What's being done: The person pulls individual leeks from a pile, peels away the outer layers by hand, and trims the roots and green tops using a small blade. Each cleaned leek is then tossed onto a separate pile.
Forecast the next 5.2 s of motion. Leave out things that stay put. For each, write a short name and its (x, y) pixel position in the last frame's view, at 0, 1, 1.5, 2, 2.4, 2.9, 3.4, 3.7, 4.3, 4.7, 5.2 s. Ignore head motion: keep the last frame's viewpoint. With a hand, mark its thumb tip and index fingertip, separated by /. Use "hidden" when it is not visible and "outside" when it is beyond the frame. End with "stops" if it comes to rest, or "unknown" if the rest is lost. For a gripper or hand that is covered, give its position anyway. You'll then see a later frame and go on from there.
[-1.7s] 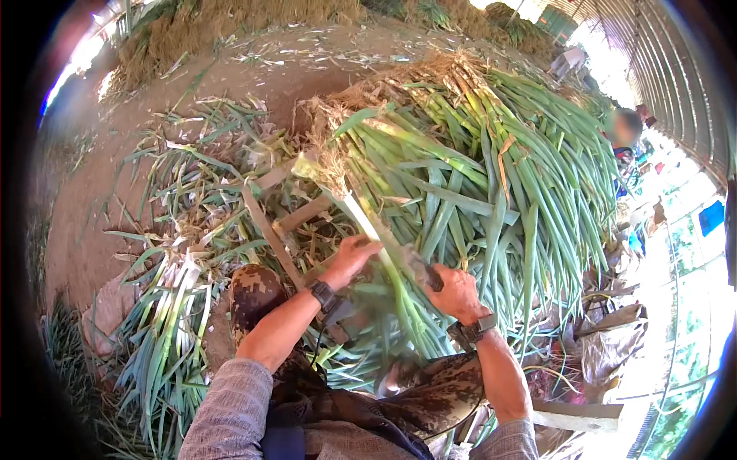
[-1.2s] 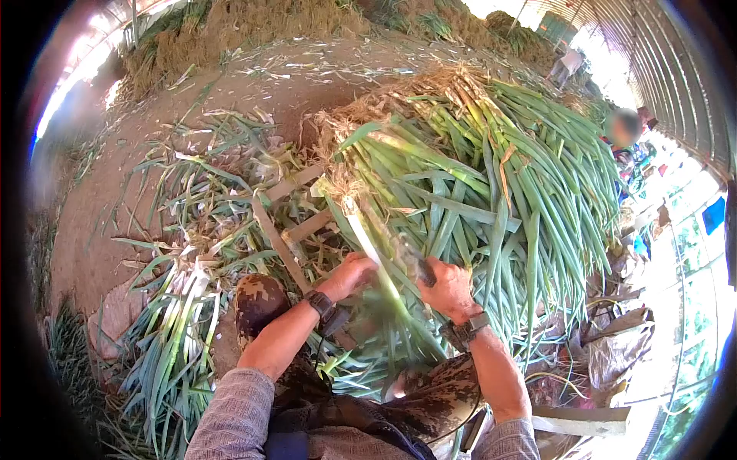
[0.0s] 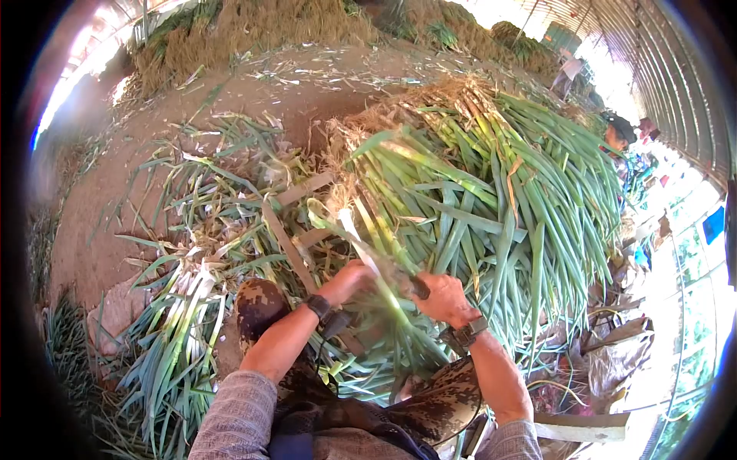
small knife with dark handle: (397, 276) (427, 273) (413, 259) (408, 246) (429, 274) (429, 276) (422, 300) (418, 296) (378, 260) (363, 240) (390, 262)
single leek: (383, 287) (217, 206) (115, 275) (192, 310) stops
pair of leeks: (397, 233) (397, 233) (397, 233) (397, 233) (389, 234) (391, 237) (388, 259) (383, 257) (370, 246) (362, 242) (370, 250)
left hand: (374, 270)/(379, 269) (166, 128)/(174, 130) (120, 206)/(115, 201) (337, 202)/(333, 205) (371, 214)/(370, 218) (363, 213)/(357, 213) (355, 242)/(357, 243) (355, 241)/(356, 244) (347, 241)/(354, 242) stops
right hand: (416, 288)/(420, 279) (440, 294)/(443, 283) (427, 276)/(431, 269) (410, 259)/(415, 255) (441, 291)/(448, 286) (441, 289)/(444, 284) (438, 310)/(443, 305) (433, 306)/(438, 299) (390, 268)/(396, 263) (364, 244)/(371, 239) (400, 271)/(410, 268)

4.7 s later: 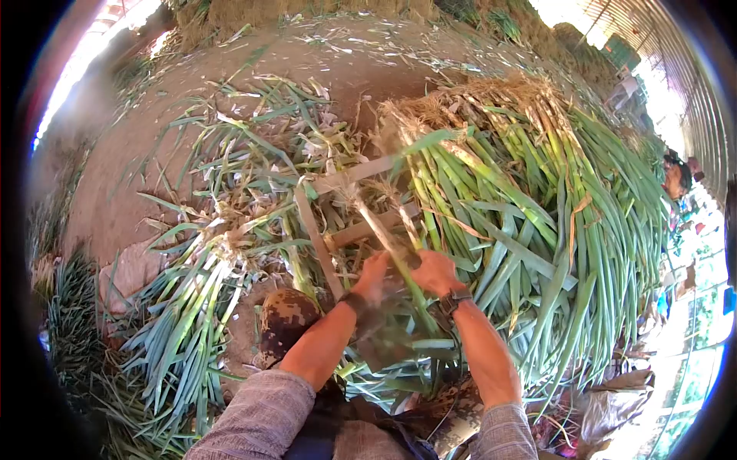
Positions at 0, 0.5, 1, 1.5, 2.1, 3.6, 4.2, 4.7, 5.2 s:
small knife with dark handle: (405, 255) (430, 285) (475, 341) (463, 346) (447, 305) (463, 310) (475, 328) stops
pair of leeks: (405, 264) (415, 273) (423, 287) (422, 292) (415, 284) (421, 299) stops
left hand: (387, 247)/(396, 250) (387, 249)/(394, 249) (402, 244)/(405, 244) (399, 243)/(402, 248) (386, 237)/(397, 243) (412, 250)/(425, 260) (408, 259)/(408, 265) (416, 249)/(415, 251) (416, 238)/(415, 241)
right hand: (406, 262)/(414, 255) (440, 299)/(450, 295) (486, 358)/(492, 345) (478, 361)/(484, 349) (459, 318)/(466, 309) (471, 325)/(478, 315) (484, 343)/(490, 333) (476, 340)/(483, 336) (483, 348)/(487, 335)

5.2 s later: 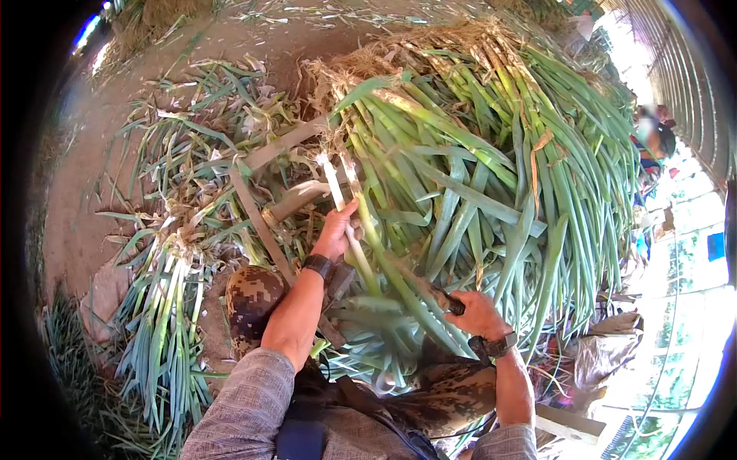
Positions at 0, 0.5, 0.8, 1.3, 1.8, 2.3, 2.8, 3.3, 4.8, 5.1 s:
small knife with dark handle: (432, 291) (417, 270) (404, 259) (416, 262) (418, 240) (411, 224) (413, 244) (414, 248) stops
left hand: (356, 197)/(356, 201) (353, 201)/(355, 202) (354, 215)/(355, 216) (346, 183)/(348, 184) (370, 171)/(370, 174) (366, 180)/(363, 178) (354, 178)/(354, 180) (362, 177)/(366, 185) (352, 178)/(360, 176) (360, 185)/(365, 182)
right hand: (447, 309)/(450, 295) (430, 283)/(435, 273) (423, 277)/(426, 263) (423, 277)/(432, 264) (424, 258)/(434, 244) (415, 244)/(424, 230) (418, 262)/(426, 244) (418, 262)/(423, 245) (417, 277)/(427, 255) (412, 273)/(426, 255)

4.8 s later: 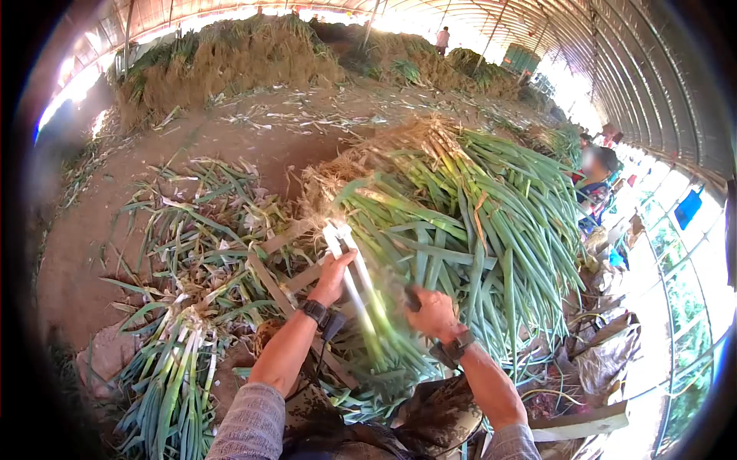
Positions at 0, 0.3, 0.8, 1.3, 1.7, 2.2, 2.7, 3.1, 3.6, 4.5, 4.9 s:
small knife with dark handle: (401, 290) (397, 288) (394, 293) (398, 300) (394, 309) (400, 303) (401, 324) (408, 311) (444, 309) (454, 283) (466, 295)
pair of leeks: (368, 310) (369, 315) (366, 311) (366, 311) (365, 311) (371, 318) (313, 239) (106, 174) (191, 351) hidden hidden
bunch of unpeeled leeks: (409, 209) (409, 209) (409, 209) (409, 209) (409, 209) (409, 209) (409, 209) (409, 209) (409, 209) (419, 215) (417, 235)
left hand: (352, 247)/(357, 247) (358, 252)/(360, 251) (353, 248)/(352, 252) (342, 236)/(337, 243) (335, 232)/(324, 230) (359, 268)/(361, 270) (271, 179)/(263, 156) (115, 108)/(115, 112) (199, 314)/(192, 306) (440, 211)/(427, 214) (436, 234)/(426, 229)
right hand: (405, 304)/(410, 290) (401, 302)/(409, 289) (401, 303)/(406, 293) (406, 310)/(410, 298) (411, 320)/(412, 312) (413, 322)/(411, 308) (417, 336)/(419, 329) (427, 325)/(425, 318) (453, 323)/(458, 316) (468, 309)/(467, 297) (477, 318)/(476, 307)

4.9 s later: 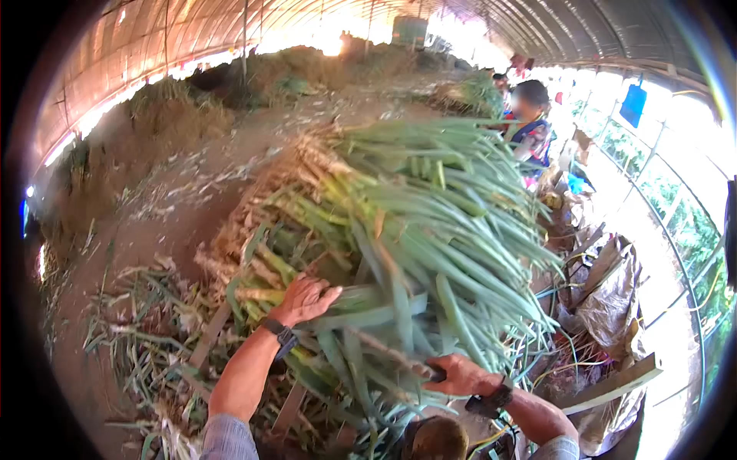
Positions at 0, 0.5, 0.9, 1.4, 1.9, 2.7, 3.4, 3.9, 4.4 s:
small knife with dark handle: (401, 359) (390, 388) (383, 400) (365, 405) (364, 408) (345, 389) (334, 371) (320, 369) (337, 380)
single leek: hidden (309, 389) (313, 397) (311, 385) (289, 379) (298, 378) (322, 383) (317, 380) (313, 376)
bunch of unpeeled leeks: (317, 301) (296, 355) stops
left hand: (338, 292)/(328, 286) (358, 396)/(351, 371) (280, 376)/(276, 371) (294, 374)/(292, 371) (260, 358)/(272, 352) (273, 352)/(287, 351) (302, 364)/(308, 373) (297, 361)/(308, 370) (299, 364)/(289, 360)
right hand: (424, 385)/(421, 366) (419, 412)/(420, 397) (402, 410)/(408, 398) (389, 416)/(391, 402) (381, 422)/(380, 401) (363, 404)/(365, 389) (346, 385)/(353, 371) (341, 382)/(346, 370) (361, 391)/(362, 377)

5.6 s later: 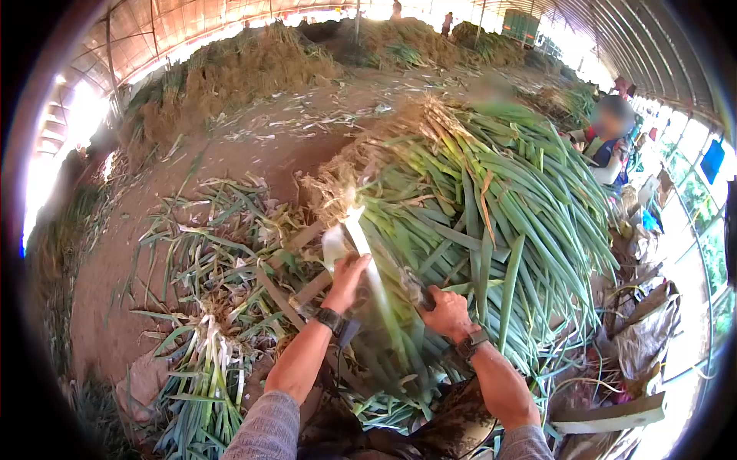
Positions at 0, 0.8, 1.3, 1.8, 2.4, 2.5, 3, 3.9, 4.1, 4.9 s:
small knife with dark handle: (415, 287) (408, 325) (407, 327) (422, 315) (419, 323) (422, 321) (421, 312) (431, 334) (431, 330) (420, 312)
single leek: (382, 299) (338, 300) (223, 277) (140, 327) (219, 373) stops
left hand: (367, 253)/(367, 256) (269, 199)/(288, 207) (169, 187)/(185, 203) (144, 289)/(138, 292) (347, 275)/(349, 278) (356, 274)/(357, 277) (363, 265)/(364, 267) (345, 272)/(355, 270) (353, 274)/(366, 275) (368, 288)/(373, 286)
right hand: (419, 304)/(427, 290) (424, 340)/(424, 324) (425, 339)/(428, 326) (441, 331)/(446, 319) (432, 336)/(439, 324) (432, 337)/(439, 325) (433, 330)/(441, 319) (449, 347)/(455, 336) (445, 343)/(451, 331) (431, 329)/(439, 321)

